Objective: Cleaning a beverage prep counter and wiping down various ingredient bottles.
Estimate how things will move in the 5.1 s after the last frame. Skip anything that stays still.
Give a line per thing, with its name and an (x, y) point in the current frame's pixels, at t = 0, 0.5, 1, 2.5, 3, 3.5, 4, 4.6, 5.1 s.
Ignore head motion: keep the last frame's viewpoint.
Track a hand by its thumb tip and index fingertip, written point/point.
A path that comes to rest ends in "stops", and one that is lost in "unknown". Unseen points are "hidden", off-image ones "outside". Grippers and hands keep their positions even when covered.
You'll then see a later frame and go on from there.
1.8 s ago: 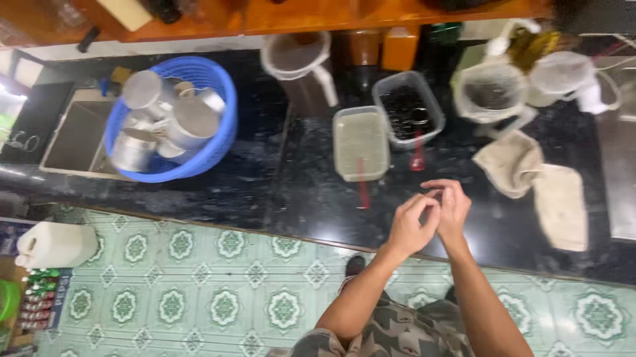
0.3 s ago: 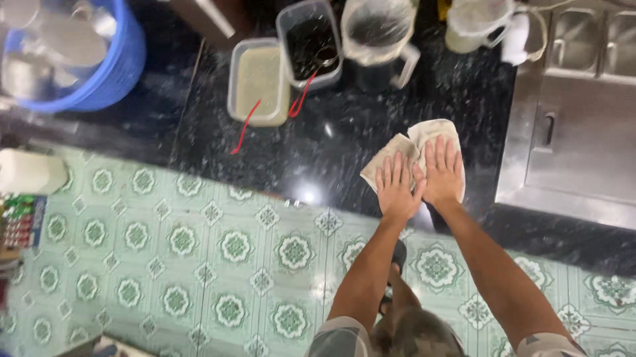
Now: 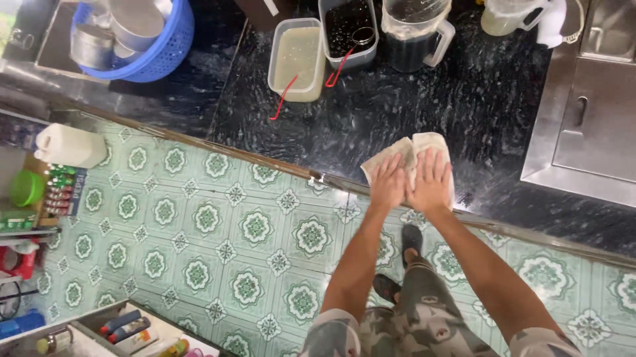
beige cleaning cloth: (386, 164) (333, 129) (324, 151) (246, 177) (215, 165) (198, 148) (187, 138) (190, 85) (195, 88)
off-white cleaning cloth: (432, 159) (372, 109) (363, 137) (270, 171) (242, 163) (220, 142) (212, 139) (221, 81) (215, 83)
left hand: (404, 173)/(402, 159) (355, 137)/(347, 121) (345, 160)/(338, 144) (269, 178)/(267, 163) (246, 170)/(240, 155) (226, 160)/(224, 144) (215, 154)/(208, 138) (214, 101)/(203, 84) (221, 103)/(219, 83)
right hand: (406, 180)/(422, 153) (356, 141)/(363, 110) (349, 163)/(352, 134) (268, 189)/(273, 162) (246, 176)/(248, 153) (221, 159)/(231, 137) (209, 150)/(227, 129) (212, 95)/(241, 75) (216, 97)/(225, 81)

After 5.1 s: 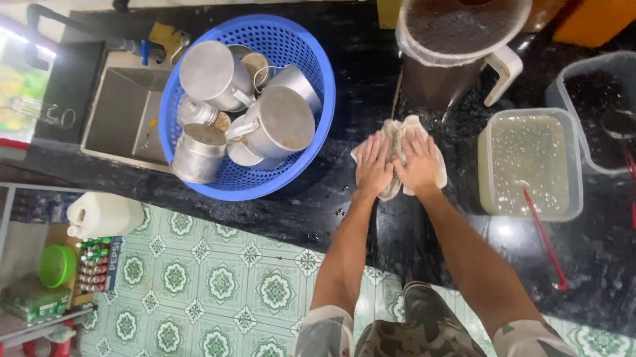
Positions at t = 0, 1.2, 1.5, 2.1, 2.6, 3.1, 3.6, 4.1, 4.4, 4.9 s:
beige cleaning cloth: (378, 154) (393, 180) (398, 166) (395, 206) stops
off-white cleaning cloth: (420, 149) (443, 180) (443, 166) (488, 236) (544, 248) (514, 216) (514, 212) (510, 195) (513, 177) (503, 156)
clear tub of pale jelly with red ladle: (531, 164) (531, 164) (531, 164) (531, 164) (531, 164) (519, 168) (516, 157) (500, 162) (490, 170) (480, 183)
left hand: (388, 161)/(384, 136) (407, 186)/(399, 157) (413, 172)/(407, 147) (439, 244)/(430, 233) (451, 220)/(444, 219) (472, 202)/(441, 185) (462, 184)/(458, 166) (445, 189)/(438, 165) (431, 196)/(430, 173) (477, 225)/(425, 208)
right hand: (394, 158)/(402, 136) (411, 184)/(446, 160) (416, 170)/(439, 148) (471, 247)/(487, 224) (537, 254)/(549, 235) (538, 193)/(524, 179) (533, 187)/(513, 176) (526, 176)/(508, 161) (524, 161)/(501, 149) (521, 138)/(499, 128)

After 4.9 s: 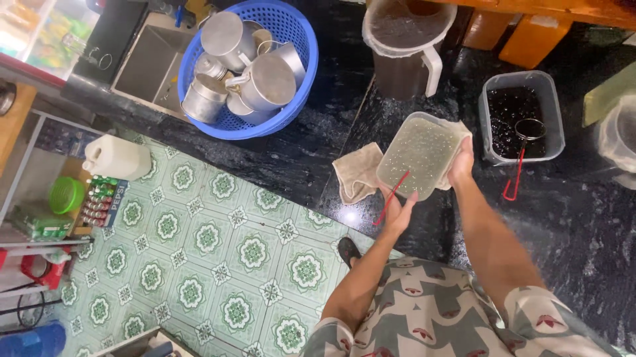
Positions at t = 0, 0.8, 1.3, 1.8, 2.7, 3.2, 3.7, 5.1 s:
off-white cleaning cloth: (455, 151) (454, 182) (457, 191) (452, 179) (443, 185) (439, 169) (437, 171) (461, 217)
clear tub of pale jelly with red ladle: (419, 156) (411, 156) (417, 150) (421, 148) (407, 158) (408, 172) (407, 177) (431, 205)
left hand: (416, 194)/(380, 176) (394, 185)/(370, 160) (382, 163)/(363, 165) (415, 170)/(388, 161) (382, 173)/(375, 151) (381, 182)/(380, 160) (377, 181)/(377, 174) (408, 237)/(398, 192)
right hand: (470, 136)/(456, 128) (470, 163)/(462, 154) (478, 178)/(469, 173) (482, 158)/(462, 144) (476, 153)/(438, 150) (466, 137)/(426, 141) (454, 150)/(430, 148) (426, 239)/(452, 208)

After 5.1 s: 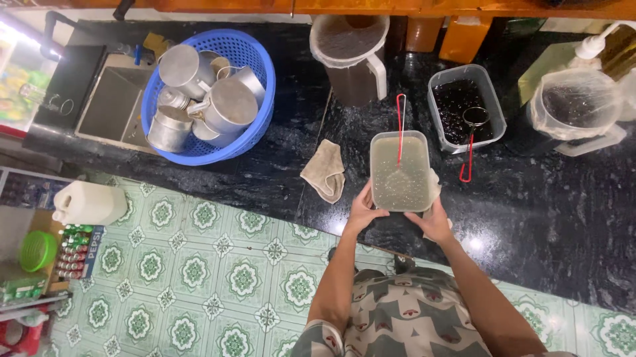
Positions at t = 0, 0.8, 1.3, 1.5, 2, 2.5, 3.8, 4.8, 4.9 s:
off-white cleaning cloth: (433, 188) (440, 159) (436, 179) (433, 192) (446, 226) (473, 249) (576, 226) outside outside
clear tub of pale jelly with red ladle: (400, 172) (407, 129) (402, 147) (400, 162) (408, 204) (441, 214) (514, 209) (616, 207) (622, 207)
left hand: (389, 216)/(374, 177) (392, 166)/(382, 154) (386, 183)/(379, 176) (383, 197)/(375, 188) (406, 250)/(382, 219) (431, 259)/(421, 233) (432, 212)/(443, 199) (530, 224)/(544, 225) (543, 230)/(555, 230)
right hand: (405, 214)/(424, 182) (411, 168)/(427, 148) (411, 193)/(425, 170) (409, 209)/(424, 186) (425, 245)/(437, 222) (471, 244)/(477, 224) (531, 253)/(564, 217) (635, 244)/outside (630, 245)/outside

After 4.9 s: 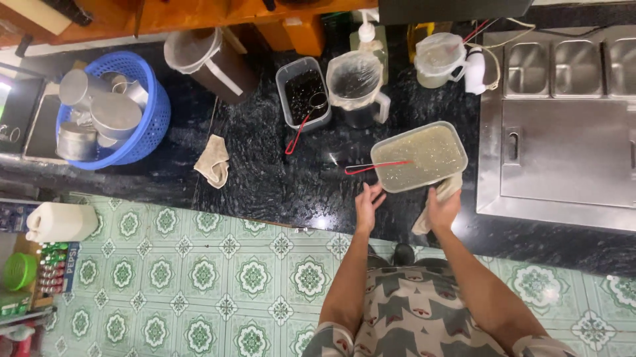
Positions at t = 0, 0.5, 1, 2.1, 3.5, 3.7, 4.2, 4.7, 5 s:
off-white cleaning cloth: (438, 200) (434, 201) (396, 185) (375, 184) (343, 163) (343, 162) (342, 157) (332, 143) hidden
clear tub of pale jelly with red ladle: (418, 157) (444, 144) (442, 131) stops
plastic-covered clear pitcher of dark liquid: (355, 85) (355, 85) (355, 85) (353, 98) (317, 155) (319, 161) (315, 160) (316, 163) (320, 164)
left hand: (364, 184)/(382, 184) (405, 183)/(415, 183) (382, 164)/(393, 166) (357, 136)/(360, 138) (278, 163)/(289, 179) (277, 158)/(288, 171) (286, 175)/(282, 172) (276, 168)/(298, 158) (281, 169)/(303, 159)
right hand: (431, 188)/(450, 180) (417, 196)/(437, 191) (384, 187)/(392, 183) (376, 177)/(378, 167) (359, 137)/(332, 136) (354, 145)/(334, 146) (351, 136)/(328, 138) (350, 130)/(321, 135) (346, 135)/(323, 143)

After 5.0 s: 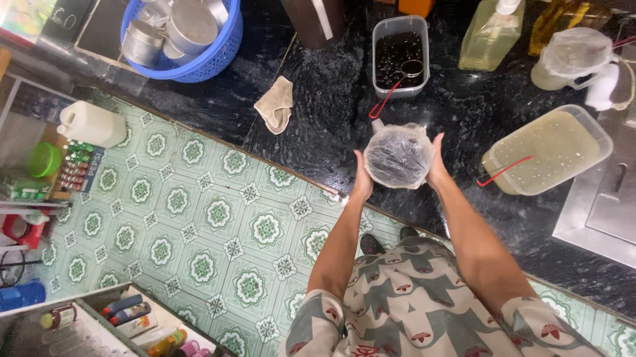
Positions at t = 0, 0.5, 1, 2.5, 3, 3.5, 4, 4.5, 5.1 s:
off-white cleaning cloth: hidden hidden hidden (411, 171) (414, 172) (427, 165) (422, 174) (413, 193) (420, 195)
plastic-covered clear pitcher of dark liquid: (399, 156) (397, 166) (386, 159) (382, 156) (385, 155) (396, 156) (392, 161) (394, 158) (396, 156)
left hand: (355, 151)/(377, 144) (345, 163)/(364, 156) (348, 155)/(359, 151) (339, 159)/(353, 152) (380, 189)/(362, 154) (402, 189)/(361, 163) (351, 169)/(365, 161) (355, 146)/(358, 137) (363, 170)/(363, 172)
right hand: (443, 134)/(407, 134) (449, 130)/(407, 135) (428, 139)/(400, 143) (421, 154)/(415, 156) (412, 158)/(417, 150) (410, 181)/(420, 162) (388, 194)/(411, 170) (404, 189)/(416, 171) (426, 176)/(431, 171)

